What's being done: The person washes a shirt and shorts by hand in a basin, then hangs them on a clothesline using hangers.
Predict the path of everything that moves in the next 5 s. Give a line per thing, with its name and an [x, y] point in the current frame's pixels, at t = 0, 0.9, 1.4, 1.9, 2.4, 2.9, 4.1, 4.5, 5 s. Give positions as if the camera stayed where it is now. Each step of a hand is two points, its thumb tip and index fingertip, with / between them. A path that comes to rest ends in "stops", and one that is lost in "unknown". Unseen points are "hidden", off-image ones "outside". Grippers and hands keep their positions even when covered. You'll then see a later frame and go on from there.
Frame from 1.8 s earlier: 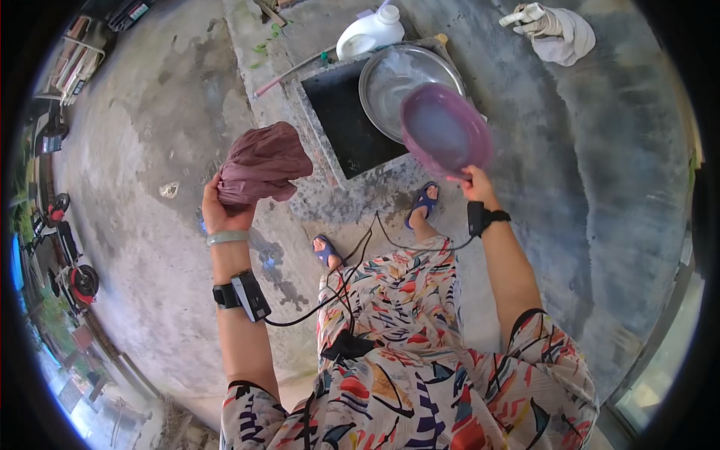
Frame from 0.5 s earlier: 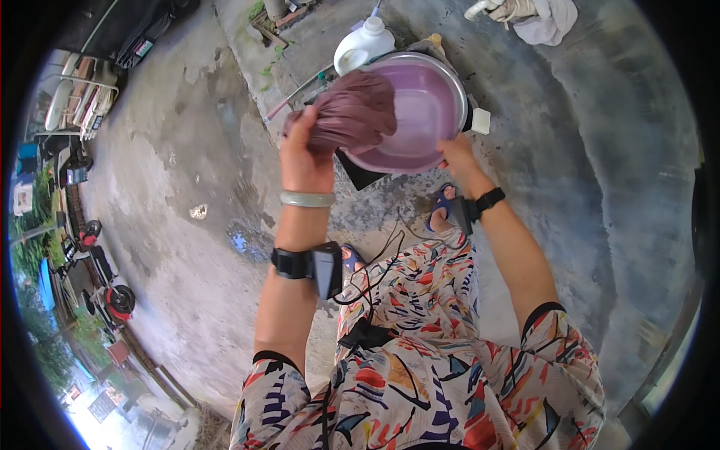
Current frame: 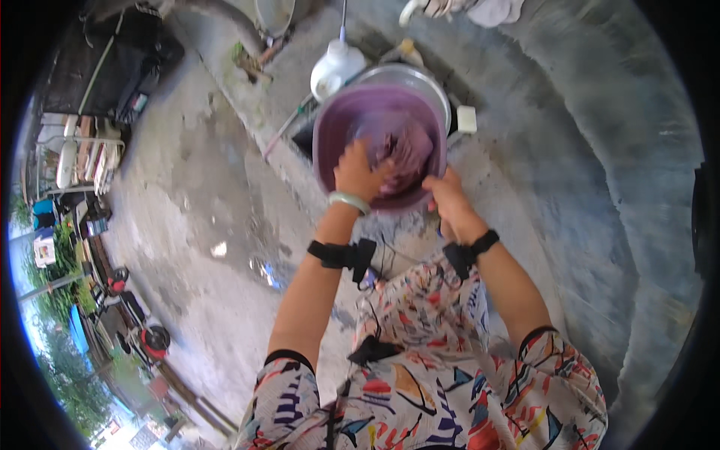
purple plastic basin: [380, 146] [411, 96] [414, 99] [416, 96] [415, 86] [422, 73] [427, 75] [425, 75] [402, 97]
mauve garment: [401, 153] [416, 124] [413, 124] [421, 118] [422, 110] [430, 92] [433, 93] [431, 95] [412, 116]
white tap handle: hidden [410, 1] outside outside stops
left hand: [387, 165]/[370, 150] [390, 5]/outside [434, 10]/outside [278, 231]/[271, 216] [231, 329]/[226, 319] [232, 368]/[228, 360] [259, 334]/[258, 325] [350, 234]/[353, 220] [382, 129]/[383, 145]
right hand: [424, 183]/[425, 170] [450, 145]/[450, 136] [443, 144]/[442, 134] [451, 136]/[453, 134] [454, 123]/[456, 124] [457, 113]/[457, 108] [461, 118]/[463, 111] [462, 126]/[460, 113] [444, 130]/[447, 127]

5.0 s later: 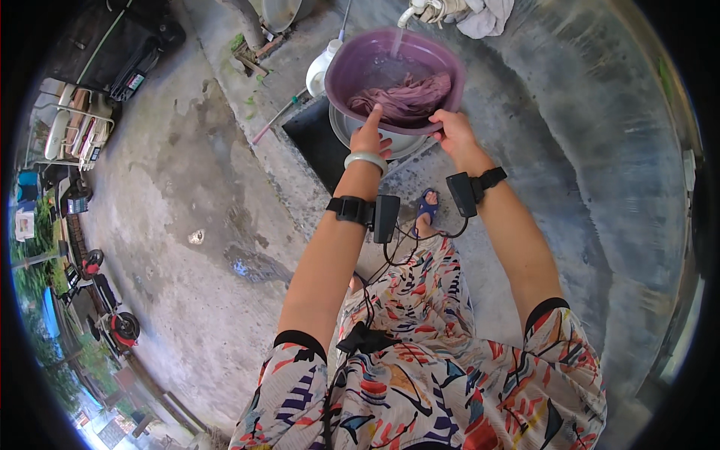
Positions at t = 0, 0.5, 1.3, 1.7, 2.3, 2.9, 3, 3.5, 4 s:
purple plastic basin: [395, 81] [400, 81] [390, 83] [384, 82] [390, 92] [394, 95] stops
left hand: [373, 104]/[371, 126] [347, 156]/[345, 161] [384, 125]/[383, 120] [379, 124]/[378, 120] [385, 134]/[377, 125] [387, 138]/[382, 130] stops
right hand: [431, 116]/[434, 114] [436, 118]/[439, 117] [433, 111]/[432, 111] [447, 43]/[458, 21] [433, 35]/[445, 16] [435, 43]/[446, 19] stops

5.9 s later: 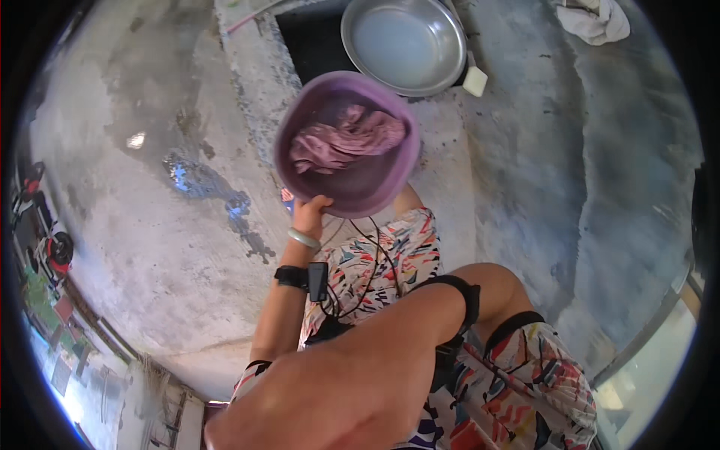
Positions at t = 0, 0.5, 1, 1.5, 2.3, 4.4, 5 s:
purple plastic basin: [348, 144] [324, 135] [328, 122] [333, 122] [333, 115] stops
mauve garment: [347, 139] [325, 127] [334, 124] [336, 121] [336, 111] stops
left hand: [334, 200]/[331, 185] [317, 181]/[313, 171] [323, 165]/[323, 157] [336, 170]/[330, 160] [334, 160]/[328, 150] [339, 132]/[325, 105] [333, 129]/[325, 102]
right hand: outside [296, 394]/[273, 403] [308, 170]/[292, 155] [340, 161]/[329, 150] [380, 143]/[375, 136] [347, 129]/[337, 102] [350, 121]/[338, 102]

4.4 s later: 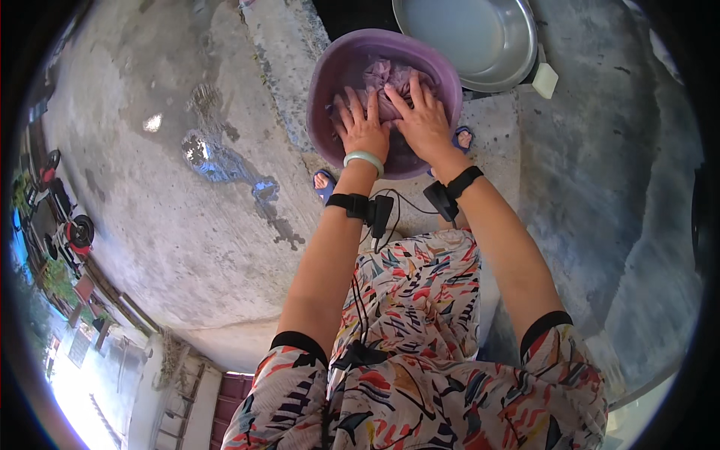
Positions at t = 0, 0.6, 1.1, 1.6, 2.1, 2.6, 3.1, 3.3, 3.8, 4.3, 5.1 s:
mauve garment: [386, 91] [386, 91] [388, 100] [409, 115] [390, 108] [373, 113] [377, 121] [382, 115] [389, 100] [392, 112] [386, 94]
left hand: [389, 123]/[373, 89] [381, 118]/[372, 85] [370, 123]/[350, 104] [369, 118]/[391, 132] [352, 114]/[356, 106] [351, 123]/[368, 106] [352, 107]/[370, 94] [368, 118]/[381, 100] [346, 95]/[359, 98] [365, 105]/[352, 91] [381, 130]/[373, 93]
right hand: [398, 121]/[389, 87] [402, 111]/[389, 86] [424, 109]/[426, 87] [431, 144]/[434, 110] [457, 123]/[461, 101] [395, 94]/[387, 64] [421, 151]/[400, 135] [425, 155]/[423, 107] [403, 125]/[420, 85] [418, 117]/[424, 89] [398, 128]/[396, 98]

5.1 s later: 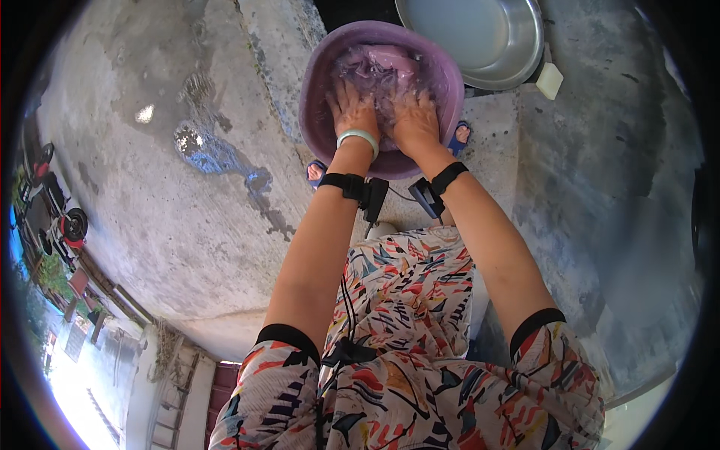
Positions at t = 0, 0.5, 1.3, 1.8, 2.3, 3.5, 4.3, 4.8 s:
mauve garment: [381, 85] [383, 86] [377, 98] [379, 86] [357, 110] [386, 100] [376, 104] [362, 112]
left hand: [376, 123]/[369, 85] [340, 70]/[364, 69] [349, 84]/[342, 80] [372, 118]/[367, 85] [326, 82]/[360, 74] [385, 129]/[372, 85] [333, 85]/[356, 82] [359, 92]/[365, 90]
right hand: [393, 122]/[392, 90] [405, 123]/[385, 97] [403, 90]/[414, 77] [394, 115]/[397, 82] [369, 138]/[362, 109] [413, 103]/[423, 68] [401, 122]/[402, 96] [363, 89]/[381, 95]

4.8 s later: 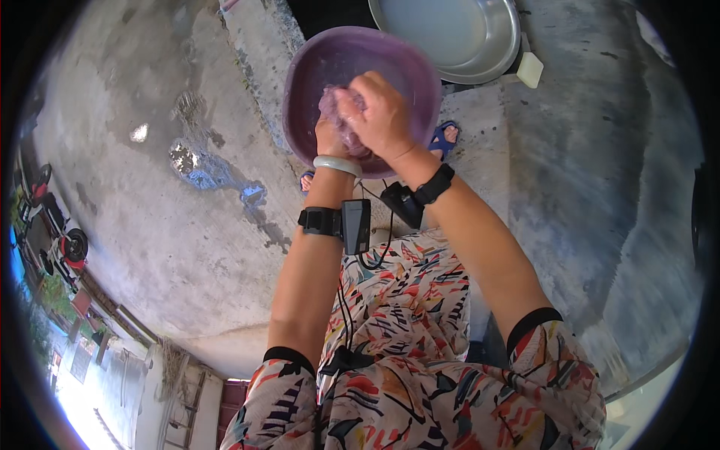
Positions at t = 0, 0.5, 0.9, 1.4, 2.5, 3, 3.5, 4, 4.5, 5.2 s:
mauve garment: [342, 116] [361, 100] [361, 88] [344, 111] [368, 100] [372, 115] [374, 120] [369, 112] [382, 106] [376, 122]
left hand: [339, 97]/[345, 95] [363, 137]/[341, 88] [368, 111]/[341, 82] [373, 114]/[367, 93] [362, 127]/[353, 96] [319, 105]/[371, 105] [348, 103]/[367, 93] [371, 105]/[357, 98] [398, 109]/[376, 89] [384, 132]/[375, 105]
right hand: [339, 93]/[358, 97] [376, 122]/[377, 79] [384, 106]/[382, 76] [347, 138]/[346, 121] [388, 107]/[391, 83] [380, 137]/[392, 113] [399, 158]/[387, 140] [427, 111]/[400, 115] [399, 88]/[385, 91] [409, 98]/[379, 96]

